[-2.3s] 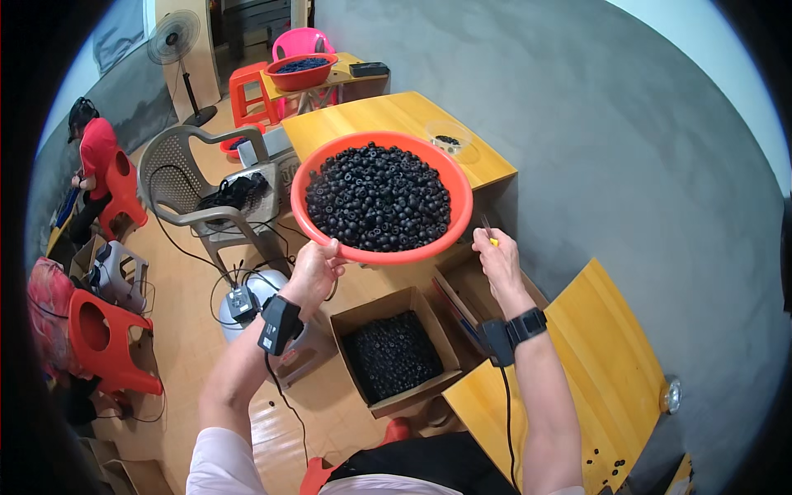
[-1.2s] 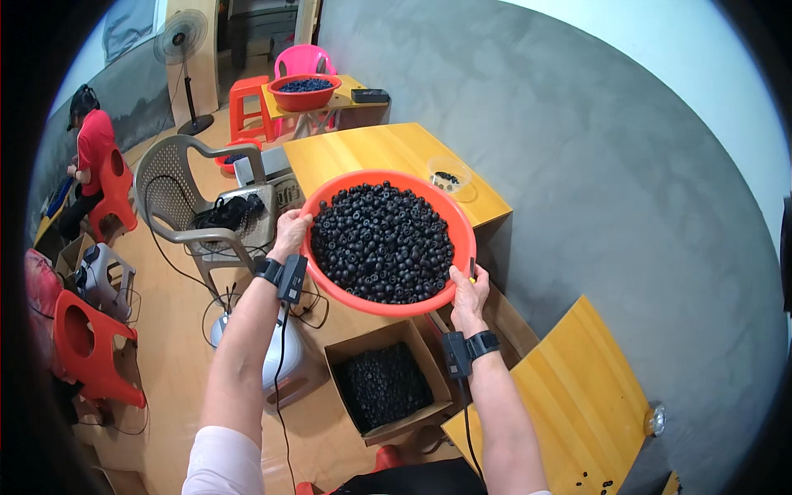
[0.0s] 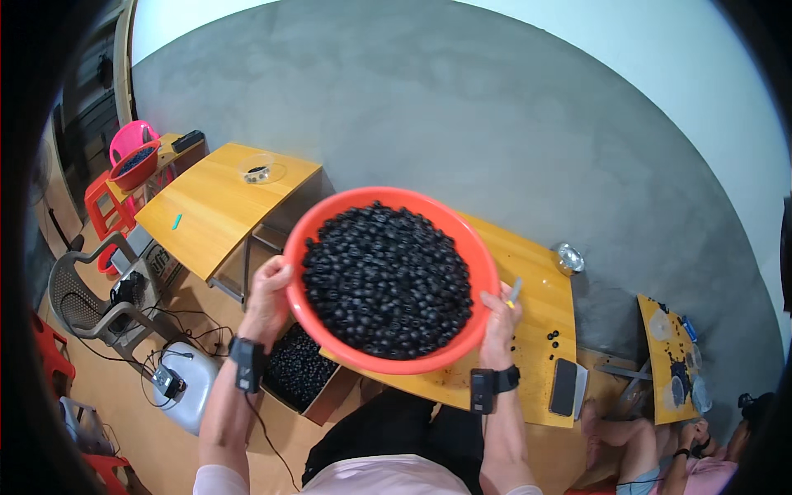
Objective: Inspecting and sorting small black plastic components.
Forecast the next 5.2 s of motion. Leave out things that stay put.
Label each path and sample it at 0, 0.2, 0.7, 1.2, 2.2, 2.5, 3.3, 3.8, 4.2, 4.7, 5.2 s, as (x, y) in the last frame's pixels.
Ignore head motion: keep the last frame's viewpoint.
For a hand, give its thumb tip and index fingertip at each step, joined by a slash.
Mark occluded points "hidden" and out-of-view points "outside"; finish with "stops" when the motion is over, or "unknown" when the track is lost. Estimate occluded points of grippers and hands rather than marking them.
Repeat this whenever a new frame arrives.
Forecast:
red plastic basin of black parts: (391, 280) (460, 298) (502, 266) (496, 272) (488, 279) stops
yellow-handled utility knife: (512, 299) (568, 313) (585, 266) (577, 272) (511, 294) (489, 332) (479, 335) (473, 343) (478, 337) (461, 352) (462, 352)
small black plastic cap: hidden hidden hidden hidden hidden (475, 326) (455, 335) (457, 344) (454, 338) (451, 345) (453, 346)
left hand: (291, 269)/(290, 271) (398, 278)/(393, 280) (478, 233)/(478, 231) (461, 248)/(459, 246) (467, 323)/(470, 331) (465, 328)/(468, 329) (452, 331)/(458, 341) (453, 338)/(458, 348) (450, 332)/(455, 345) (445, 342)/(452, 345) (447, 345)/(454, 347)
right hand: (483, 297)/(490, 281) (545, 311)/(549, 300) (572, 264)/(573, 259) (569, 273)/(577, 267) (495, 296)/(504, 292) (467, 334)/(477, 323) (465, 333)/(465, 332) (458, 342)/(457, 342) (480, 336)/(470, 332) (456, 357)/(456, 342) (455, 354)/(456, 343)

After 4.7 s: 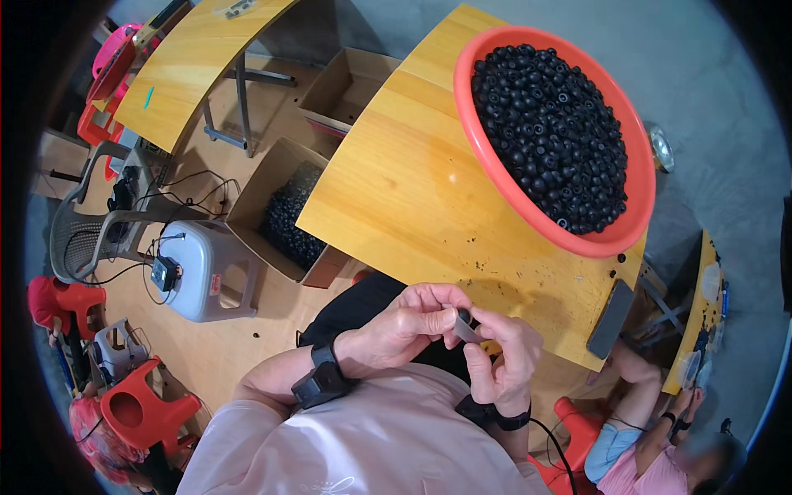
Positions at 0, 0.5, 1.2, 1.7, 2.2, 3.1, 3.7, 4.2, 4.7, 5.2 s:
yellow-handled utility knife: (483, 343) (483, 343) (489, 339) (515, 310) (493, 329) (487, 340) (483, 337) (506, 337) (624, 214) (604, 169)
small black plastic cap: (464, 317) (468, 320) (473, 318) (461, 321) (461, 323) (471, 317) (466, 315) (366, 289) hidden hidden
left hand: (451, 315)/(467, 312) (455, 320)/(470, 316) (465, 319)/(476, 317) (453, 321)/(462, 324) (453, 323)/(464, 322) (461, 316)/(471, 313) (460, 319)/(471, 318) (349, 284)/(371, 294) (243, 200)/(255, 197) (394, 232)/(432, 255)
right hand: (468, 347)/(476, 315) (468, 341)/(475, 317) (473, 338)/(479, 319) (507, 311)/(510, 297) (466, 320)/(475, 324) (472, 336)/(478, 314) (469, 335)/(473, 317) (482, 331)/(493, 316) (609, 200)/(621, 195) (595, 172)/(607, 163)

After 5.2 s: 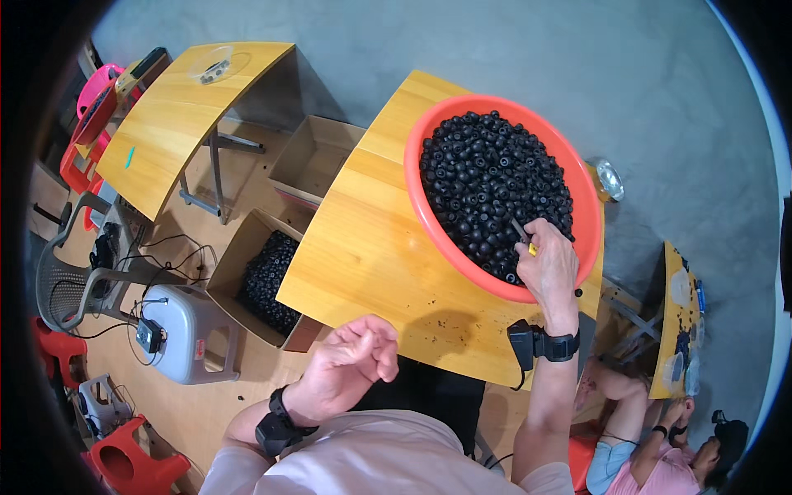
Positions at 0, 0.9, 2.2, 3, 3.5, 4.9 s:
yellow-handled utility knife: (530, 245) (464, 390) (439, 386) (442, 375) (426, 376) (440, 358)
small black plastic cap: hidden (438, 382) (425, 371) (411, 372) (402, 364) (400, 377)
left hand: (361, 330)/(388, 340) (429, 382)/(445, 377) (416, 371)/(429, 373) (403, 367)/(419, 375) (390, 360)/(405, 367) (390, 372)/(402, 382)
right hand: (522, 249)/(531, 240) (425, 391)/(442, 378) (429, 386)/(431, 372) (412, 370)/(427, 379) (424, 375)/(424, 355) (440, 359)/(438, 348)

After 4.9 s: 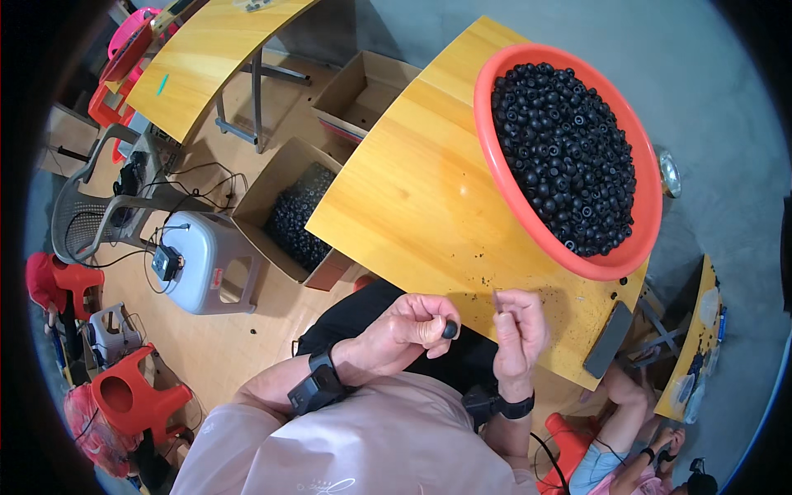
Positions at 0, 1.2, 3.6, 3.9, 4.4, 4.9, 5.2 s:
yellow-handled utility knife: (500, 312) (586, 165) (478, 355) (480, 354) (503, 332) (625, 249) (613, 180)
small black plastic cap: hidden hidden (461, 333) (462, 333) (456, 327) (291, 208) hidden
left hand: (440, 320)/(449, 337) (251, 195)/(281, 184) (444, 338)/(465, 335) (452, 344)/(458, 344) (447, 329)/(465, 332) (278, 212)/(300, 215) (255, 184)/(266, 163)
right hand: (500, 313)/(499, 299) (569, 164)/(579, 152) (460, 354)/(467, 330) (476, 338)/(477, 319) (465, 338)/(485, 312) (595, 220)/(605, 221) (600, 179)/(609, 169)

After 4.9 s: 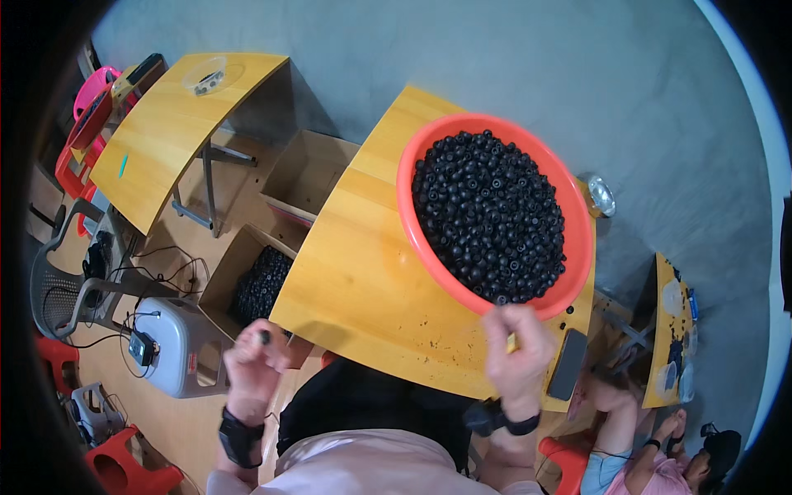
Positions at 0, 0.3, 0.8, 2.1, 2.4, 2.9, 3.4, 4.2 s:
yellow-handled utility knife: (510, 337) (514, 266) (533, 331) (424, 425) (422, 423) (419, 424) (442, 399) (512, 331)
small black plastic cap: hidden hidden (509, 315) (401, 408) (409, 406) (406, 411) (383, 414) (240, 322)
left hand: (257, 342)/(272, 340) (232, 313)/(236, 289) (374, 378)/(402, 372) (388, 402)/(401, 416) (394, 404)/(410, 409) (392, 410)/(409, 414) (375, 408)/(383, 422) (229, 322)/(240, 324)
right hand: (483, 319)/(490, 319) (501, 268)/(509, 257) (495, 329)/(509, 314) (414, 425)/(421, 402) (412, 420)/(417, 406) (408, 424)/(412, 411) (439, 405)/(441, 386) (482, 330)/(498, 308)

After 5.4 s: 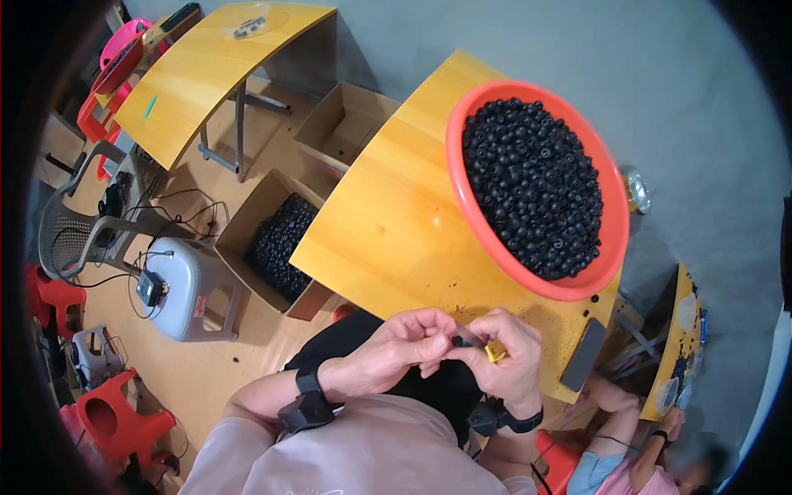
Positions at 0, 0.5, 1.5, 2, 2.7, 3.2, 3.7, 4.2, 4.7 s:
yellow-handled utility knife: (491, 350) (467, 366) (453, 381) (448, 383) (442, 384) (452, 379) stops
small black plastic cap: (459, 342) (442, 357) (423, 345) (422, 340) (420, 342) (418, 343) (434, 365) (441, 367) (440, 372)
left hand: (442, 334)/(459, 336) (434, 352)/(446, 351) (411, 335)/(423, 352) (413, 346)/(420, 338) (422, 353)/(417, 340) (419, 354)/(416, 343) (425, 370)/(430, 369) (433, 370)/(443, 368) (432, 377)/(442, 375)
right hand: (452, 347)/(472, 333) (432, 363)/(445, 347) (436, 383)/(446, 359) (429, 384)/(448, 369) (423, 386)/(442, 371) (439, 375)/(456, 369) (441, 387)/(452, 379) (441, 378)/(449, 363) (442, 381)/(448, 368)

